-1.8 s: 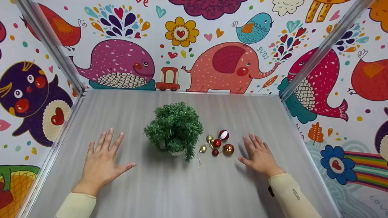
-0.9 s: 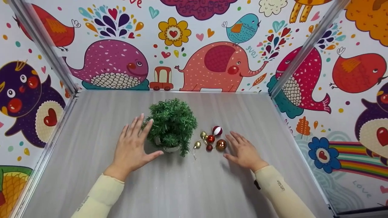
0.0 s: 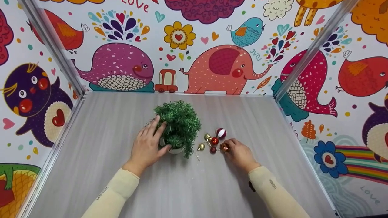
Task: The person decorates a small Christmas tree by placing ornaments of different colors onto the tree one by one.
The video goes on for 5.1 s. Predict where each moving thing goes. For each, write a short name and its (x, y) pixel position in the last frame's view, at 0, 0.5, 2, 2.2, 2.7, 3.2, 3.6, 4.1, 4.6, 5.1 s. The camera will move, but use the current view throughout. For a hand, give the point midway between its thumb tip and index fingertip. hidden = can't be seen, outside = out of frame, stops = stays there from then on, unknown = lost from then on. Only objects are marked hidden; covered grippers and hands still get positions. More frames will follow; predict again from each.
shiny copper ball ornament: (225, 147) (231, 145) (187, 146) (186, 147) (186, 149) (183, 153) (181, 154) (178, 155) (176, 155) (174, 156)
left hand: (168, 137) (167, 136) (175, 144) (174, 144) (177, 148) (171, 149) stops
right hand: (225, 150) (230, 148) (188, 149) (187, 150) (187, 151) (185, 155) (183, 156) (178, 152) stops

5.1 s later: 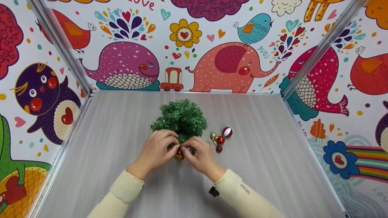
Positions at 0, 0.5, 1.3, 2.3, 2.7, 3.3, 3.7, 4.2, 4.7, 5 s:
left hand: (178, 148) (176, 146) (176, 141) (175, 133) (176, 132) (176, 131) (176, 132) (175, 132) (170, 132) (169, 132)
right hand: (182, 150) (185, 147) (185, 142) (207, 145) (235, 143) (231, 135) stops

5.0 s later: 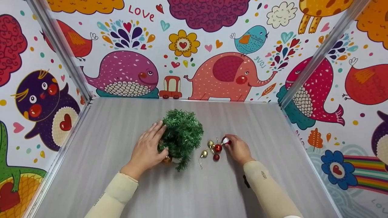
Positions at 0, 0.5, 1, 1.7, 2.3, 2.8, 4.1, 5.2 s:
red and white striped ball ornament: (226, 141) (226, 141) (227, 140) (230, 135) (214, 147) (204, 149) (199, 151) (195, 160)
left hand: (165, 139) (163, 139) (164, 140) (165, 140) (167, 141) (173, 144) (189, 153) (182, 154)
right hand: (225, 143) (226, 142) (227, 142) (230, 138) (213, 150) (203, 153) (198, 153) (194, 162)

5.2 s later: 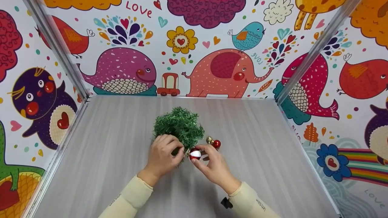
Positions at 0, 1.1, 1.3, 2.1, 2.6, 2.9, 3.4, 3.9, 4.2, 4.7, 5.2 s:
red and white striped ball ornament: (195, 155) (188, 164) (191, 163) (187, 162) stops
left hand: (182, 150) (183, 149) (181, 148) (180, 145) (180, 147) (181, 148) (181, 148) (178, 144) stops
right hand: (194, 157) (186, 154) (189, 152) (189, 148) (187, 149) (196, 144) (214, 144) (225, 146) (224, 149) (216, 153) (214, 154)

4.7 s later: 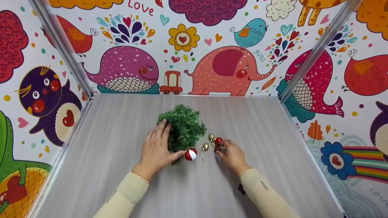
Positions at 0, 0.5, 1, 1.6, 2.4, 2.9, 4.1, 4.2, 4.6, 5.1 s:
left hand: (177, 140) (177, 140) (176, 140) (174, 140) (171, 143) (168, 144) (163, 143) stops

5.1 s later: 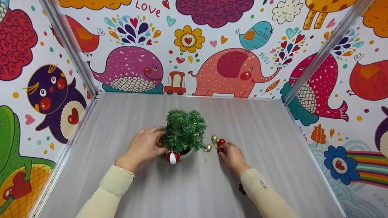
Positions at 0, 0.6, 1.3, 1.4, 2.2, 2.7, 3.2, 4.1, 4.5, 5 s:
small dark red ball ornament: (220, 150) (223, 147) (214, 145) (212, 145) (198, 145) (197, 147) (194, 151) (189, 153) (194, 146) (195, 138)
left hand: (166, 144) (166, 144) (166, 143) (167, 142) (187, 147) (183, 145) (185, 145) (188, 145) (189, 137) (191, 131)
right hand: (219, 153) (222, 150) (213, 148) (211, 148) (198, 148) (197, 149) (194, 153) (191, 150) (196, 141) (199, 131)

